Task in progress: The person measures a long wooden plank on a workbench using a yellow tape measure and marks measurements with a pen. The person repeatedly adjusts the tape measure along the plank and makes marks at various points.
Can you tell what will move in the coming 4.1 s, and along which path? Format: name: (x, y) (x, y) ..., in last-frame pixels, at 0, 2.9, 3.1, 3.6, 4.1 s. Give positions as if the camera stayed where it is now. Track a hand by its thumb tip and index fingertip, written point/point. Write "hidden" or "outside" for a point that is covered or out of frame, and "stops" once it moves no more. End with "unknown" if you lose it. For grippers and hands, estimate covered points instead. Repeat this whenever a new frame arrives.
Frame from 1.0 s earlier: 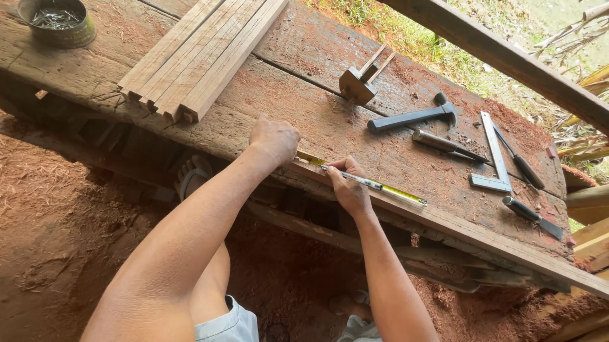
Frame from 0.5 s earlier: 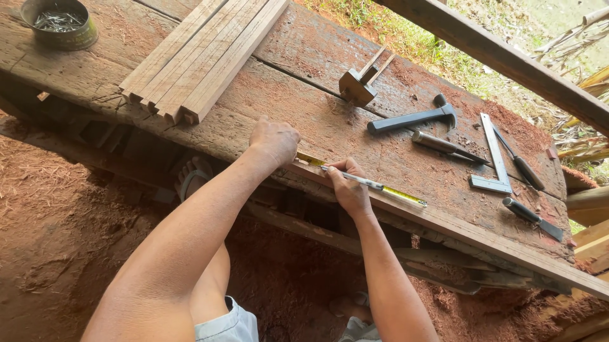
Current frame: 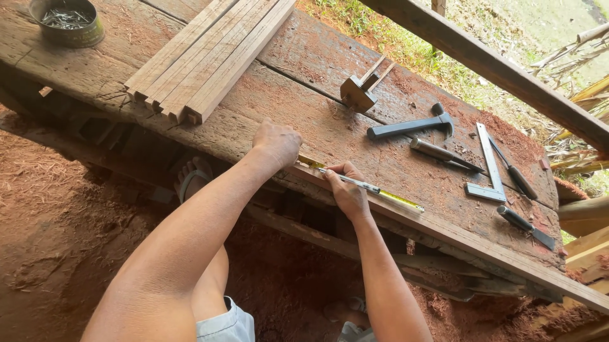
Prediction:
silver pen with black cap: (350, 181) hidden (392, 314) stops
left hand: (290, 150)/(287, 150) (304, 155)/(293, 148) (305, 155)/(294, 146) (301, 155)/(288, 150) (298, 155)/(285, 150)

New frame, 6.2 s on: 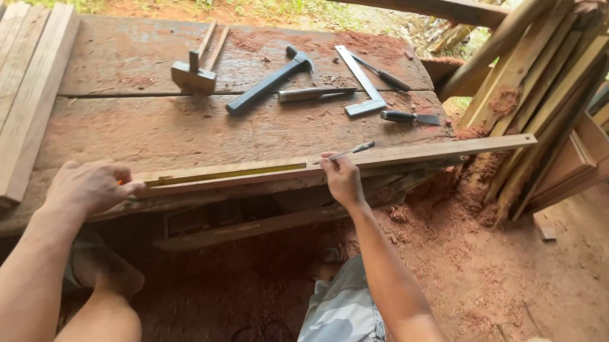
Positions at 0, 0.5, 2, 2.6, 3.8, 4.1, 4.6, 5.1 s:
yellow tape measure: (215, 176) (215, 178) (214, 178) (209, 178) (213, 166) (210, 169) (229, 158) (294, 165)
silver pen with black cap: (346, 153) (333, 157) (332, 159) (332, 160) (349, 133) (375, 166) (364, 169) (353, 182)
long wooden plank: (339, 164) (339, 164) (339, 164) (339, 164) (339, 164) (339, 163) (333, 163) (324, 165)
left hand: (142, 188)/(129, 187) (143, 190)/(122, 191) (145, 192)/(124, 191) (139, 190)/(119, 191) (147, 184)/(129, 185) (145, 187)/(127, 188) (164, 170)/(147, 169) (237, 166)/(223, 164)
right hand: (324, 161)/(323, 156) (315, 164)/(314, 161) (316, 166)/(317, 162) (318, 165)/(318, 163) (332, 151)/(334, 158) (368, 160)/(369, 149) (346, 171)/(356, 151) (337, 179)/(346, 161)

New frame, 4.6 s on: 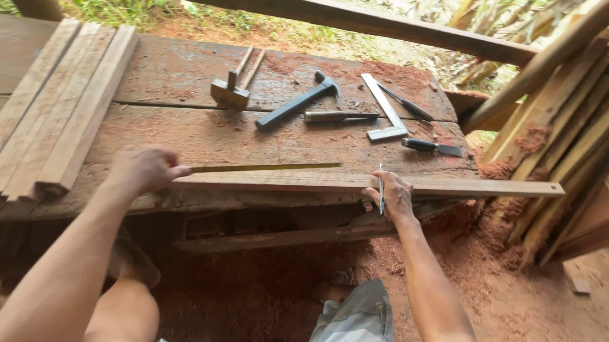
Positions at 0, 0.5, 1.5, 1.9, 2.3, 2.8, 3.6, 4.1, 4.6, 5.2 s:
yellow tape measure: (251, 167) (313, 180) (318, 175) (317, 176) (315, 175) (316, 176) (320, 177) (316, 181) (311, 182) (306, 182)
silver pen with black cap: (381, 190) (368, 202) (345, 186) (346, 186) (343, 187) (343, 187) (360, 199) (437, 208) (423, 192) (415, 189)
long wooden plank: (350, 181) (341, 183) (330, 182) stops
left hand: (191, 173)/(176, 171) (258, 176)/(246, 172) (273, 171)/(263, 168) (266, 166)/(261, 168) (263, 163)/(263, 167) (267, 165)/(262, 169) (266, 173)/(261, 168) (264, 182)/(246, 171) (258, 180)/(240, 172) (257, 179)/(238, 175)
right hand: (363, 191)/(374, 172) (353, 198)/(364, 181) (333, 178)/(336, 170) (333, 177)/(336, 169) (331, 177)/(335, 168) (332, 176)/(334, 170) (350, 182)/(353, 174) (416, 196)/(415, 190) (405, 187)/(401, 188) (402, 187)/(398, 188)

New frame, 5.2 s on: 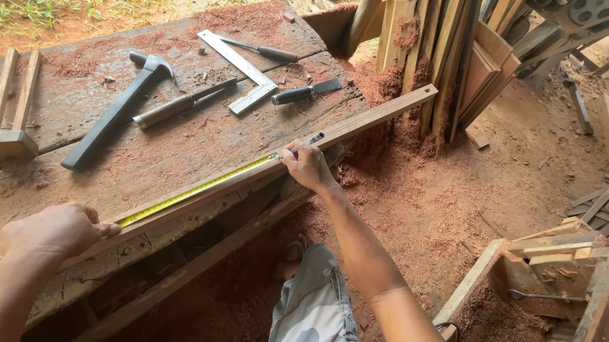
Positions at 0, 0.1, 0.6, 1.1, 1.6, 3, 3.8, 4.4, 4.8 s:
yellow tape measure: (188, 195) (188, 193) (186, 193) (144, 173) outside (158, 192) (162, 190) stops
silver pen with black cap: (302, 145) (303, 145) (302, 141) (297, 160) (279, 166) (213, 178) (219, 177) stops
long wooden plank: (209, 192) (209, 192) (209, 192) (194, 194) (108, 234) outside outside stops
left hand: (118, 228)/(93, 233) (116, 228)/(92, 235) (118, 228)/(93, 234) (86, 223)/(68, 229) outside (91, 223)/(70, 236) (96, 221)/(74, 223) stops
right hand: (289, 150)/(287, 152) (288, 150)/(287, 151) (294, 146)/(292, 151) (285, 175)/(284, 140) (260, 179)/(260, 153) (196, 179)/(189, 165) (201, 173)/(199, 169) stops

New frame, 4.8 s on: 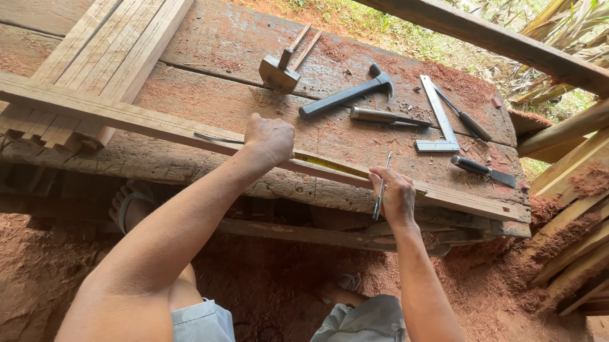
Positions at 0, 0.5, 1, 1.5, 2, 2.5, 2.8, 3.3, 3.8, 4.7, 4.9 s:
yellow tape measure: (343, 168) (344, 171) (347, 169) (334, 168) (328, 166) (325, 165) (324, 166) (319, 164) (336, 128) (423, 182) (421, 181)
silver pen with black cap: (382, 188) (380, 188) (381, 185) (457, 215) (440, 205) (438, 201) (437, 202) (435, 200) (446, 195) (341, 287) (331, 289)
left hand: (292, 156)/(280, 147) (285, 145)/(281, 149) (286, 149)/(280, 151) (279, 159)/(262, 149) (276, 156)/(255, 148) (272, 155)/(254, 146) (272, 156)/(252, 148) (265, 152)/(246, 147) (274, 140)/(255, 145) (368, 172)/(348, 168) (369, 170)/(349, 168)
right hand: (370, 175)/(371, 171) (368, 177)/(372, 167) (371, 177)/(376, 164) (443, 202)/(438, 197) (427, 197)/(422, 195) (426, 195)/(423, 193) (426, 195)/(423, 194) (423, 194)/(420, 194) (441, 186)/(444, 176) (334, 270)/(343, 258) (321, 278)/(327, 268)

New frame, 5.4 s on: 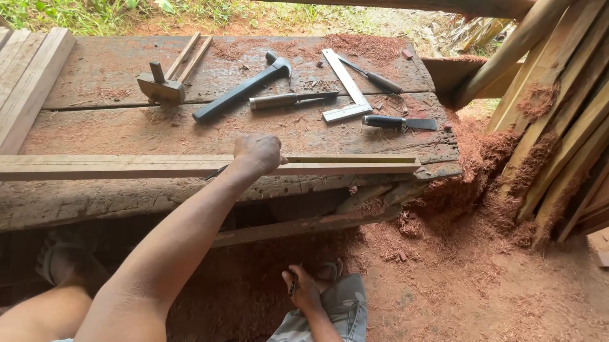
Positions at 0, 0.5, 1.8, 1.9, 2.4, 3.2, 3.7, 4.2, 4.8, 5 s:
yellow tape measure: (341, 160) (344, 159) (339, 156) (337, 156) (338, 155) (341, 160) (333, 158) (329, 157) stops
silver pen with black cap: (293, 284) (295, 283) (285, 282) (286, 283) (288, 279) (284, 283) (274, 276) (281, 279) (288, 283) (290, 285)
left hand: (288, 163)/(271, 163) (291, 163)/(272, 164) (284, 164)/(264, 160) (285, 164)/(263, 160) (283, 163)/(264, 158) (286, 163)/(272, 155) (283, 164)/(265, 161) (278, 160)/(264, 154) (272, 150)/(264, 157) (272, 150)/(264, 158)
right hand: (284, 271)/(290, 265) (285, 271)/(290, 265) (281, 268)/(287, 263) (280, 268)/(285, 263) (282, 266)/(285, 263) (276, 269)/(280, 265) (269, 266)/(270, 262) (275, 268)/(277, 265) (280, 273)/(285, 271) (281, 274)/(286, 273)

